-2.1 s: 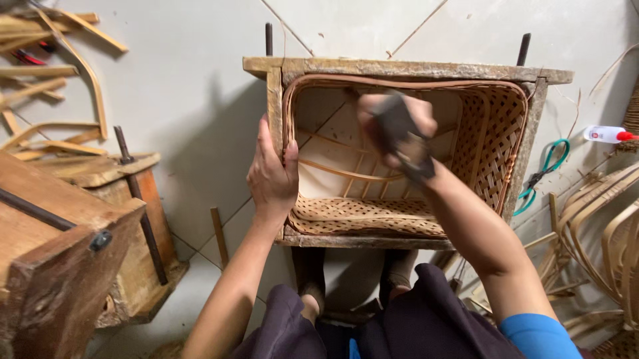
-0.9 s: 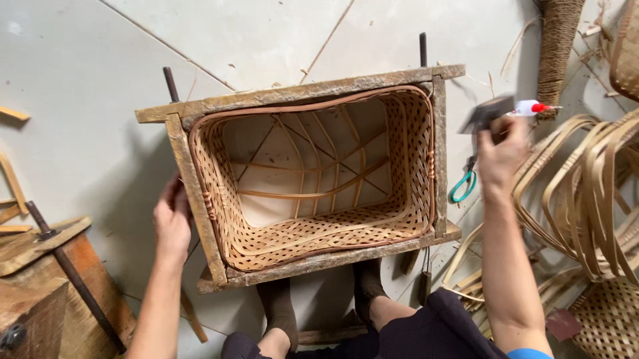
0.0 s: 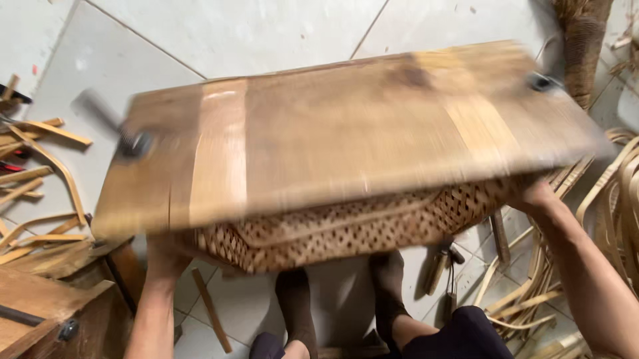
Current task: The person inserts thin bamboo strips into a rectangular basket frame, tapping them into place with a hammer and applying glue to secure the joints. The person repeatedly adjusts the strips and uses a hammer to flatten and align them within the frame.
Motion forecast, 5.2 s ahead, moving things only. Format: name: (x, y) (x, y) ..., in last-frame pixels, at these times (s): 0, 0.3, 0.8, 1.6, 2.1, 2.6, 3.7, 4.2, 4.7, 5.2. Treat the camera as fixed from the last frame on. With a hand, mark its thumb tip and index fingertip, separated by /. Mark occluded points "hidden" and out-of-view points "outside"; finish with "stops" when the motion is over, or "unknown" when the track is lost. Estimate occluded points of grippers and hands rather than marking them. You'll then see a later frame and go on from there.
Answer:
woven basket in wooden frame: (344, 165) (346, 169) (347, 178) (323, 203) (339, 206) (345, 200) (341, 189) stops
wooden-handled hammer: hidden hidden (490, 206) (490, 206) (490, 206) (490, 206) (490, 206) (490, 206) (490, 206) (486, 182)
bent bamboo strip: hidden hidden hidden hidden hidden (625, 304) (277, 144) (275, 144) (302, 187) (302, 192)
left hand: (188, 219)/(188, 203) (201, 217)/(192, 202) (236, 208)/(233, 195) (244, 160)/(247, 151) (256, 164)/(257, 155) (263, 142)/(261, 137) (261, 131)/(257, 129) (263, 131)/(259, 129) (328, 246)/(326, 232) (330, 265)/(309, 231)
right hand: (487, 172)/(487, 160) (489, 154)/(491, 138) (448, 146)/(443, 124) (537, 272)/(539, 267) (532, 280)/(539, 280) outside (277, 148)/(280, 148) (275, 150)/(276, 145) (465, 190)/(462, 178) (479, 191)/(503, 177)

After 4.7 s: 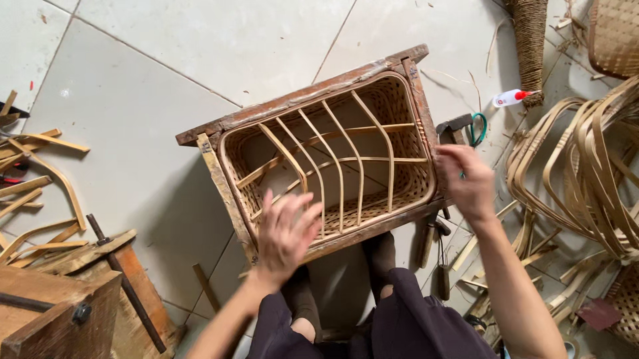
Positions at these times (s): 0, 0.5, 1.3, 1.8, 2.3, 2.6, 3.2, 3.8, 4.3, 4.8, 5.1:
wooden-handled hammer: (457, 138) (467, 155) (432, 226) (390, 243) (386, 247) (382, 244) (337, 254) (325, 255) (485, 188) (475, 184) (487, 172)
left hand: (323, 219)/(319, 202) (327, 241)/(304, 214) (326, 237)/(311, 211) (329, 235)/(315, 210) (330, 233)/(317, 209) (266, 228)/(257, 202) (263, 226)/(244, 203) (263, 221)/(243, 201) (248, 183)/(220, 167) (242, 142)/(262, 103) (246, 142)/(280, 105)
right hand: (441, 155)/(437, 144) (456, 161)/(476, 146) (431, 245)/(430, 227) (406, 257)/(397, 231) (405, 261)/(391, 233) (401, 255)/(392, 233) (367, 258)/(348, 234) (361, 248)/(342, 224) (473, 182)/(492, 171) (453, 181)/(475, 165) (450, 176)/(474, 158)

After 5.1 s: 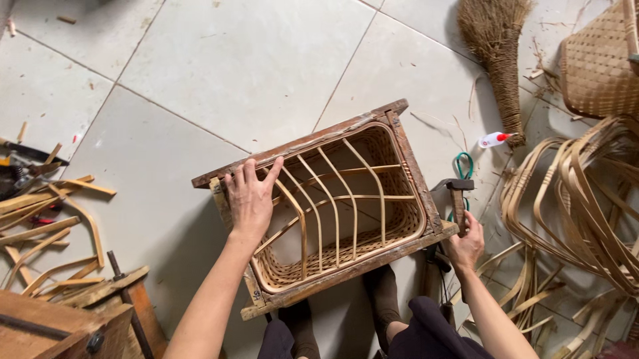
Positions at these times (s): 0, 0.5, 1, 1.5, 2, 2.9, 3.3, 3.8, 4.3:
glue bottle with red cap: (493, 140) (493, 140) (495, 144) (441, 175) (412, 170) (420, 183) (421, 184) (430, 197) (434, 210)
left hand: (251, 187)/(282, 154) (228, 218)/(209, 195) (251, 238)/(222, 215) (253, 236)/(225, 215) stops
right hand: (446, 216)/(467, 198) (468, 194)/(487, 185) (481, 134)/(505, 126) (427, 178)/(442, 158) (404, 172)/(419, 154) (411, 183)/(426, 169) (413, 185)/(427, 169) (420, 197)/(434, 182) (424, 212)/(438, 196)

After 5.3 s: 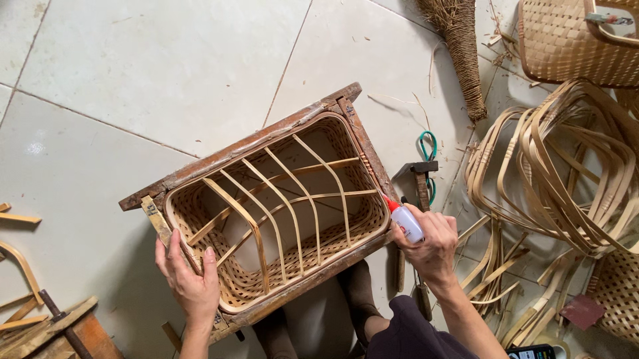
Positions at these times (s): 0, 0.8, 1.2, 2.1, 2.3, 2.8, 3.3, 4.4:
glue bottle with red cap: (404, 221) (397, 243) (389, 241) (379, 248) (368, 250) (368, 250) (385, 245) (360, 256)
right hand: (394, 224)/(407, 206) (403, 256)/(391, 231) (406, 244)/(382, 227) (395, 247)/(374, 233) (387, 251)/(363, 235) (392, 253)/(364, 233) (398, 249)/(378, 230) (382, 262)/(354, 241)

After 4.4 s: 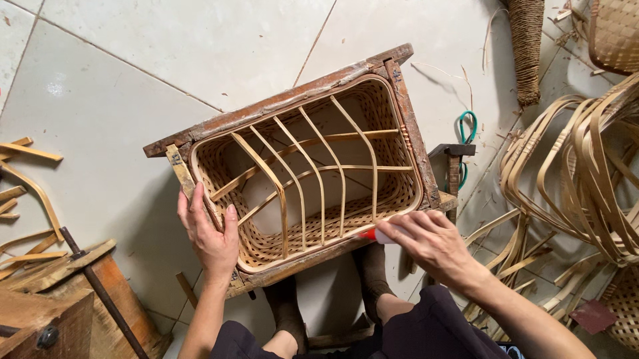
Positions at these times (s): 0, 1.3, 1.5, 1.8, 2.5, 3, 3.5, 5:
glue bottle with red cap: (382, 234) (368, 237) (341, 247) (328, 246) (328, 244) (311, 248) (367, 211) (266, 259)
left hand: (230, 208)/(197, 186) (235, 199)/(202, 177) (234, 199)/(203, 176) (235, 198)/(204, 175) (231, 194)/(205, 174) (229, 194)/(206, 174) (229, 232)/(214, 210) (229, 238)/(219, 217)
right hand: (405, 243)/(379, 219) (381, 242)/(362, 219) (355, 253)/(335, 231) (342, 250)/(320, 230) (342, 248)/(319, 227) (329, 251)/(304, 232) (363, 233)/(355, 200) (264, 259)/(264, 267)

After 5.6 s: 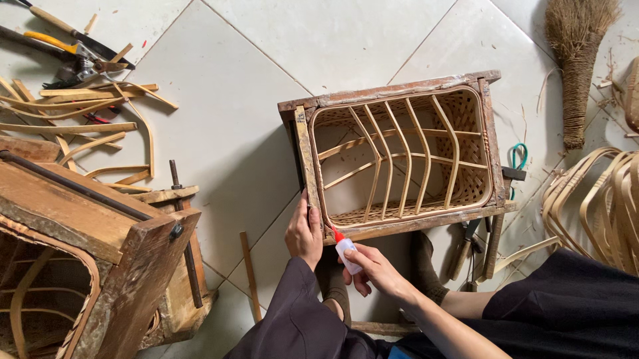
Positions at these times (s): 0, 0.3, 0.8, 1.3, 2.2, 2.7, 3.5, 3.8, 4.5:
glue bottle with red cap: (347, 252) (341, 221) (335, 208) (340, 222) (328, 177) (328, 175) (331, 192) (330, 195) (391, 102)
right hand: (349, 249)/(342, 260) (343, 219)/(335, 230) (335, 204)/(326, 219) (342, 217)/(334, 233) (331, 174)/(322, 188) (330, 171)/(321, 185) (333, 186)/(323, 202) (333, 193)/(324, 208) (395, 115)/(385, 87)

